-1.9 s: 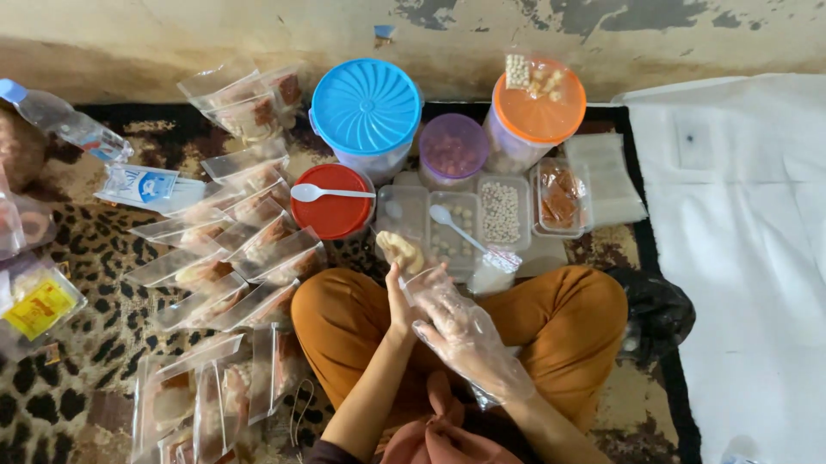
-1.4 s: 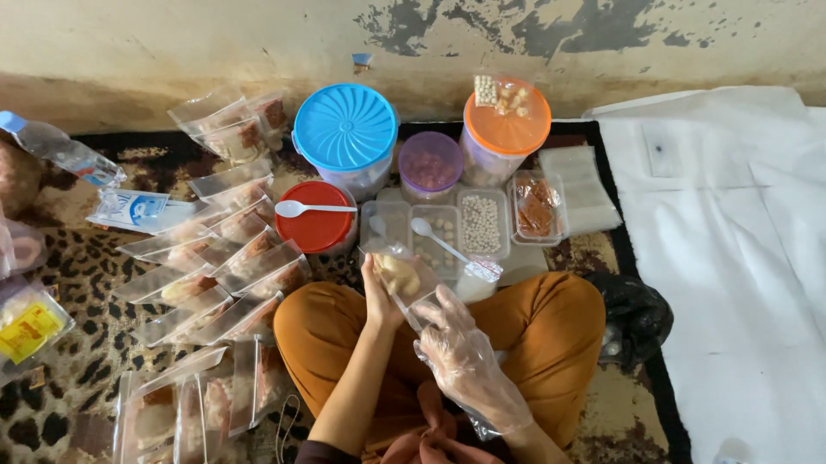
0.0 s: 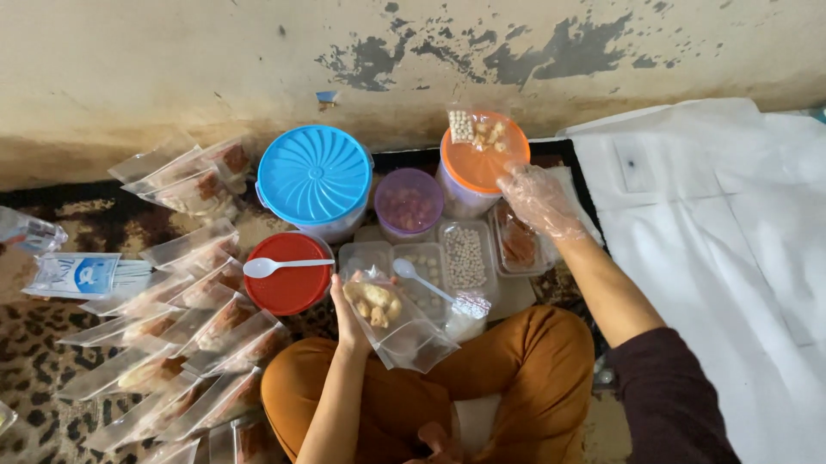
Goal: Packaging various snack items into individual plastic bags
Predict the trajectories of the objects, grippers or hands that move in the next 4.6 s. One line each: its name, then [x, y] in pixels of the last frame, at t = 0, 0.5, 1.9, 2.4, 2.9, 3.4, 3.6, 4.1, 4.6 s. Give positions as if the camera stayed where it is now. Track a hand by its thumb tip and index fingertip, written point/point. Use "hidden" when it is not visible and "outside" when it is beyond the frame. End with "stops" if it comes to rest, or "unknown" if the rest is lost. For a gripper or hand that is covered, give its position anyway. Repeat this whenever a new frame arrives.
round orange lid: [485, 152] [486, 148] [432, 161] [335, 185] stops
small packet of white balls: [461, 125] [461, 125] [407, 132] [305, 164] stops
small packet of golden fried snacks: [489, 133] [489, 133] [441, 139] [337, 160] stops
left hand: [336, 270]/[361, 268] [338, 267]/[363, 266] [346, 268]/[364, 264] [343, 268]/[363, 262] [338, 269]/[361, 266] [340, 264]/[378, 265] [341, 263]/[375, 265] [341, 264]/[370, 264] [344, 262]/[368, 261]
right hand: [498, 187]/[503, 176] [494, 188]/[499, 175] [429, 197]/[437, 200] [346, 225]/[348, 205] [461, 179]/[469, 173] [466, 189]/[458, 188] [467, 178]/[466, 181] [474, 175]/[464, 159] [482, 187]/[452, 149]

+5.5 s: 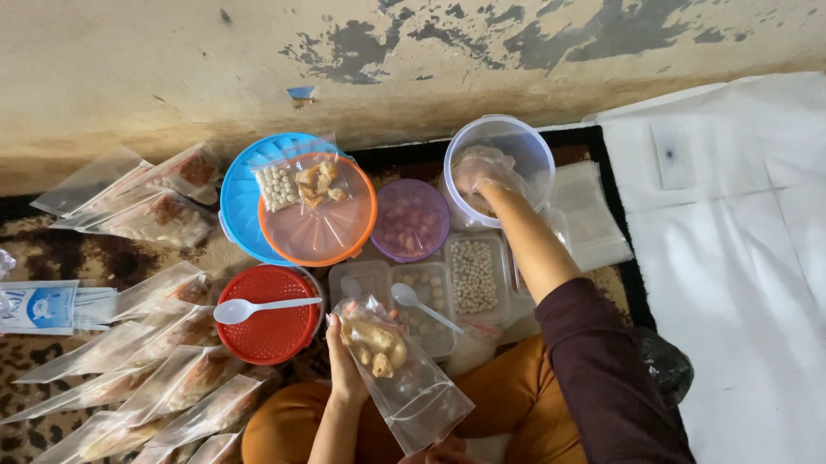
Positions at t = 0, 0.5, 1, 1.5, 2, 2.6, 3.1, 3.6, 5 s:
clear zip bag of snacks: [398, 372] [397, 366] [395, 368] [404, 352] [400, 350] [402, 351] [400, 352] [404, 354] [398, 358]
round pale cracker: hidden [490, 174] [505, 157] [486, 193] hidden hidden hidden hidden hidden
left hand: [332, 313]/[361, 306] [329, 314]/[379, 309] [330, 314]/[380, 314] [328, 314]/[372, 307] [324, 314]/[374, 304] [325, 314]/[370, 303] [324, 314]/[366, 304] [325, 314]/[366, 306] [333, 334]/[368, 321]
right hand: [465, 187]/[467, 168] [491, 175]/[498, 169] [511, 157]/[522, 158] [479, 171]/[481, 183] [465, 181]/[477, 177] [465, 154]/[466, 172] [492, 192]/[471, 183] [474, 192]/[476, 192] [502, 396]/[500, 372]

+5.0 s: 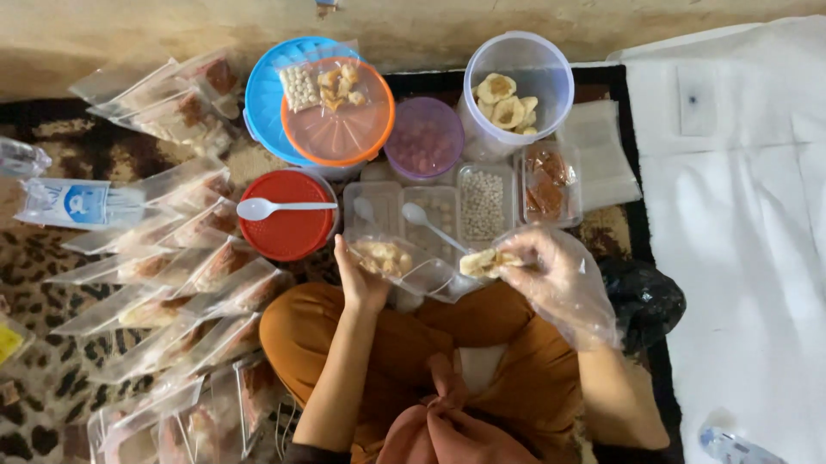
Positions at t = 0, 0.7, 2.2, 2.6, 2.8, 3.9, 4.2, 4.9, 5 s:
clear zip bag of snacks: [400, 264] [409, 313] [408, 298] [399, 273] [394, 266] stops
round orange lid: [338, 112] [338, 112] [338, 112] [338, 112] [334, 103] [517, 80] [515, 78] [515, 81] [513, 87]
small packet of white balls: [299, 88] [299, 88] [299, 88] [299, 88] [299, 88] [492, 42] stops
small packet of golden fried snacks: [339, 84] [339, 84] [339, 84] [339, 84] [339, 84] [529, 53] stops
curled pale cracker: [488, 263] [441, 369] [401, 300] [388, 276] stops
left hand: [341, 231]/[374, 231] [356, 286]/[378, 277] [356, 265]/[395, 250] [345, 238]/[390, 230] [339, 231]/[388, 222] [350, 231]/[387, 225] [352, 228]/[387, 223] [348, 232]/[388, 227] [344, 234]/[387, 227]
right hand: [499, 273]/[500, 252] [462, 379]/[453, 368] [457, 387]/[427, 387] [429, 215]/[425, 200] [366, 137]/[376, 138] [530, 105]/[573, 79] [506, 105]/[511, 90] [491, 107]/[504, 89] [488, 126]/[500, 96]

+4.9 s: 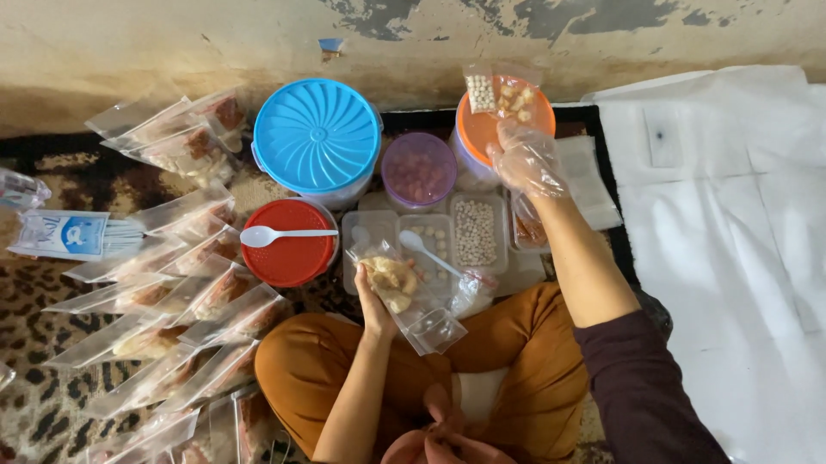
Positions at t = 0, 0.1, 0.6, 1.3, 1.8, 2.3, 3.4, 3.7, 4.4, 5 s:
clear zip bag of snacks: [404, 296] [402, 293] [393, 294] [385, 302] [382, 302] [394, 300] [407, 313] [407, 301] [410, 253] [397, 247]
left hand: [358, 264]/[394, 258] [354, 265]/[393, 258] [345, 274]/[384, 259] [351, 286]/[385, 269] [345, 284]/[381, 268] [348, 277]/[377, 269] [365, 279]/[391, 274] [365, 275]/[396, 269] [362, 275]/[389, 267] [359, 276]/[383, 261]
right hand: [486, 144]/[496, 128] [485, 160]/[494, 135] [414, 377]/[405, 349] [378, 360]/[376, 332] [379, 372]/[374, 352] [411, 331]/[407, 325] [430, 343]/[409, 323] [426, 311]/[435, 309] [496, 109]/[501, 102] [476, 101]/[478, 89]

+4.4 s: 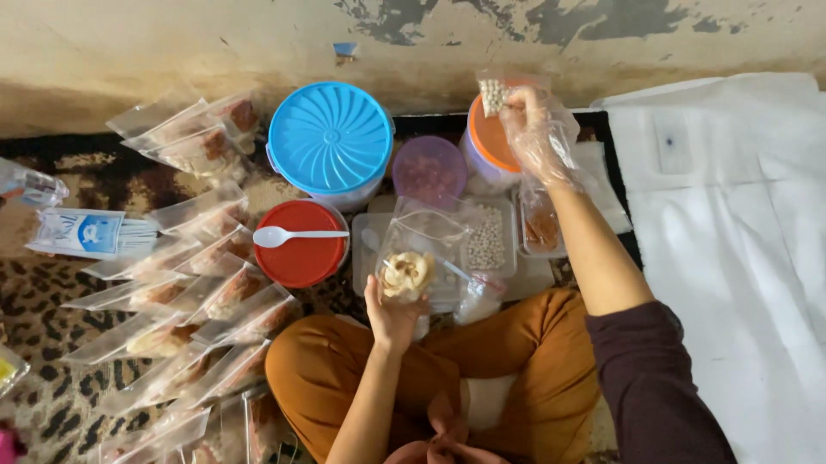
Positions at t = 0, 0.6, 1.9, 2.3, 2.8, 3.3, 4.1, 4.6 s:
small packet of white balls: [492, 95] [484, 99] [483, 125] stops
small packet of golden fried snacks: [520, 98] hidden [552, 105] [489, 149] [429, 198] [418, 219] [408, 229] [409, 235]
right hand: [504, 112]/[510, 105] [485, 104]/[486, 93] [539, 124]/[548, 98] [469, 163]/[480, 148] [419, 201]/[437, 201] [430, 227]/[435, 216] [416, 237]/[442, 247] [417, 223]/[422, 207]

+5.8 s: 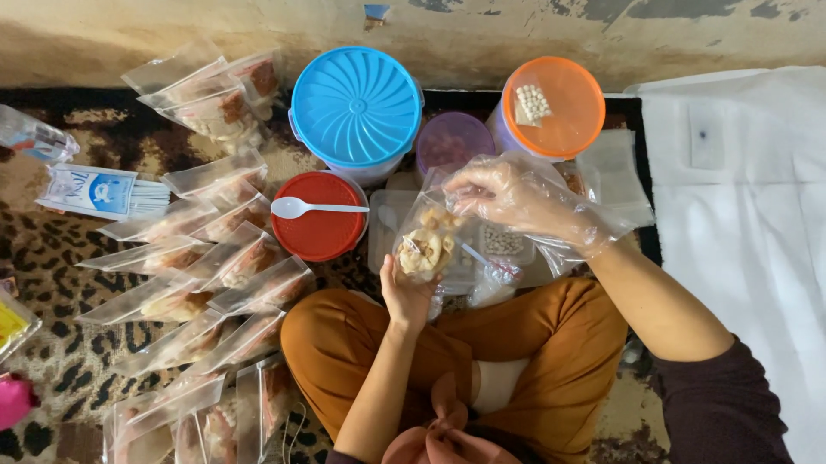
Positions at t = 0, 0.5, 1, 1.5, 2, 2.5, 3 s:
small packet of golden fried snacks: [441, 211] [446, 213] [445, 215] [443, 213] [444, 213] [445, 215] [453, 174]
right hand: [455, 213]/[448, 189] [455, 218]/[449, 193] [454, 215]/[446, 196] [456, 222]/[459, 205] [463, 221]/[464, 202] [464, 226]/[466, 212] [476, 157]/[470, 154]

